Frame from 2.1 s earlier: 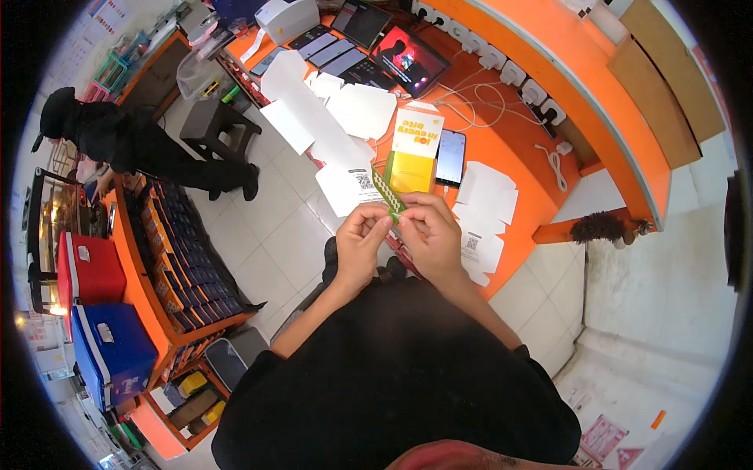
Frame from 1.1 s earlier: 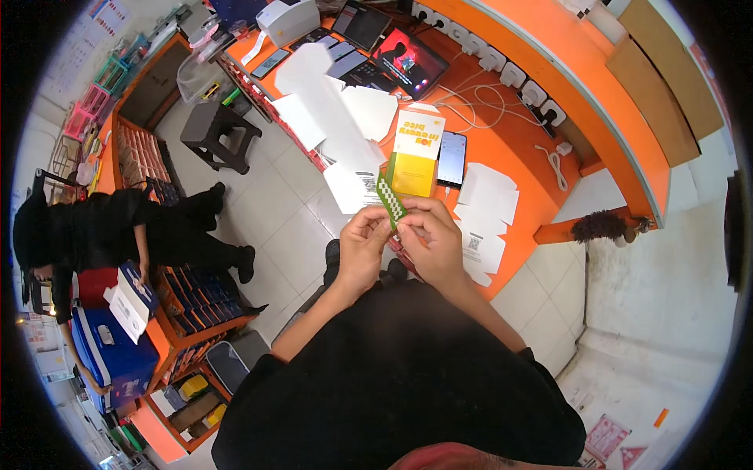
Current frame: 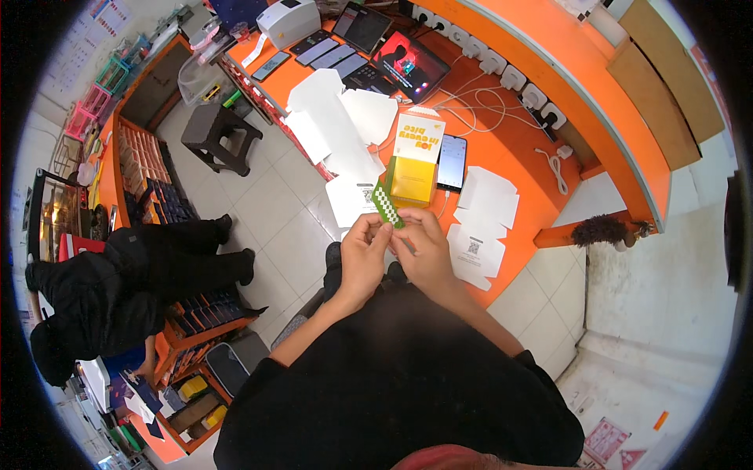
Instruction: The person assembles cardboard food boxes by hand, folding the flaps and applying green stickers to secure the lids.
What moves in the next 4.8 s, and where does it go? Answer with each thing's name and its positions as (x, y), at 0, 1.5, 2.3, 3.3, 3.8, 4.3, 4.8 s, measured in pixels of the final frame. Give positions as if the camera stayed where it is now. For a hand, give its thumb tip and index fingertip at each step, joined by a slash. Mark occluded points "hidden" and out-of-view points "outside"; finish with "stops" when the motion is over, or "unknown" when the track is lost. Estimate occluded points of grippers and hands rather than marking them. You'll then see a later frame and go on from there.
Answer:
printed cardboard food box: (347, 155) (355, 214) (384, 237) (384, 216) (397, 228) stops
left hand: (389, 223)/(391, 218) (388, 217)/(389, 215) (391, 238)/(393, 244) (387, 225)/(389, 215) (400, 235)/(401, 237) (399, 235)/(400, 237) (396, 232)/(397, 232)
right hand: (392, 233)/(397, 227) (412, 219)/(405, 206) (403, 238)/(403, 239) (403, 228)/(404, 222) (411, 230)/(415, 225) stops

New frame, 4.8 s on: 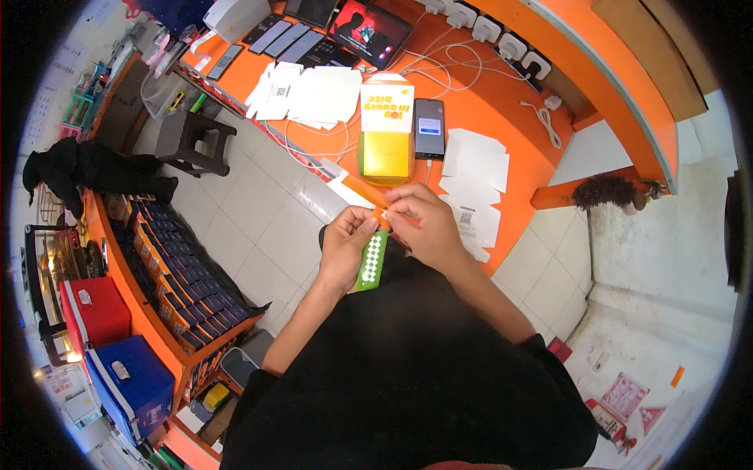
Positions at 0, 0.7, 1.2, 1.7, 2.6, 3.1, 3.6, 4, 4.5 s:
printed cardboard food box: (372, 211) (370, 212) (372, 200) (356, 208) (362, 209) (310, 186) (328, 168) (367, 163) (355, 178)
left hand: (375, 216)/(377, 216) (368, 215)/(365, 206) (387, 212)/(372, 170) (339, 178)/(333, 177) (366, 190)/(353, 191) (349, 188)/(345, 181) (373, 191)/(372, 182) (343, 216)/(348, 213) (367, 222)/(369, 208)
right hand: (392, 212)/(393, 208) (383, 217)/(384, 212) (376, 198)/(370, 161) (376, 185)/(375, 170) (376, 186)/(381, 180) (367, 198)/(369, 187) (374, 188)/(382, 171) (429, 168)/(419, 156) (400, 185)/(394, 184)

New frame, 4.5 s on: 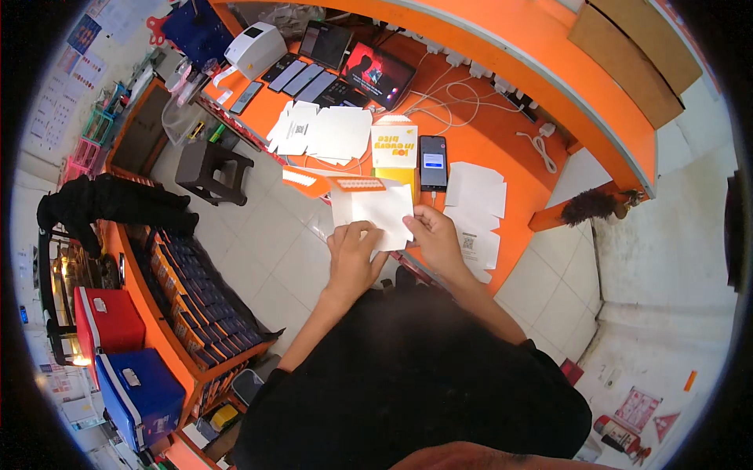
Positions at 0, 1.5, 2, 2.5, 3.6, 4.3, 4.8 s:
printed cardboard food box: (367, 209) (338, 210) (337, 214) (353, 211) (339, 232) (332, 246) (365, 241)
left hand: (378, 248)/(380, 235) (373, 227)/(375, 221) (377, 227)/(375, 223) (393, 245)/(380, 217) (382, 226)/(376, 212) (361, 234)/(359, 215) (380, 221)/(378, 208)
right hand: (406, 215)/(400, 214) (387, 232)/(387, 225) (392, 232)/(393, 227) (386, 228)/(388, 201) (391, 220)/(390, 212) (387, 220)/(386, 214) (396, 214)/(394, 209)

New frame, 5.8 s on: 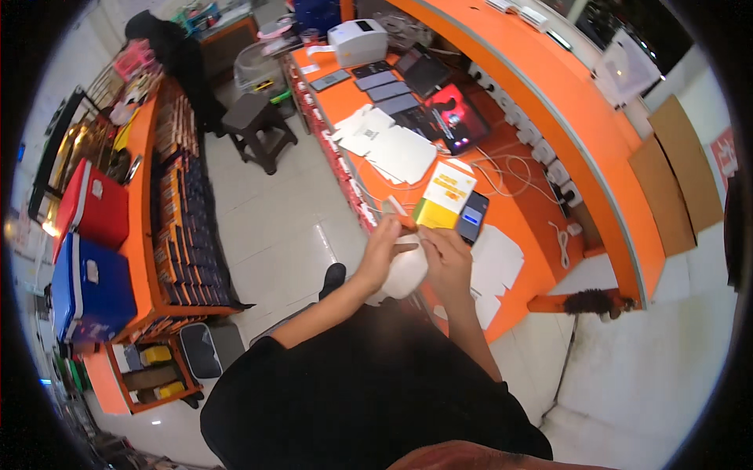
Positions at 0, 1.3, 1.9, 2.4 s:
printed cardboard food box: (402, 261) (409, 263) (420, 267) (413, 276)
left hand: (400, 222)/(408, 216) (414, 238)/(412, 228) (421, 234)/(427, 220) (414, 219)/(424, 224)

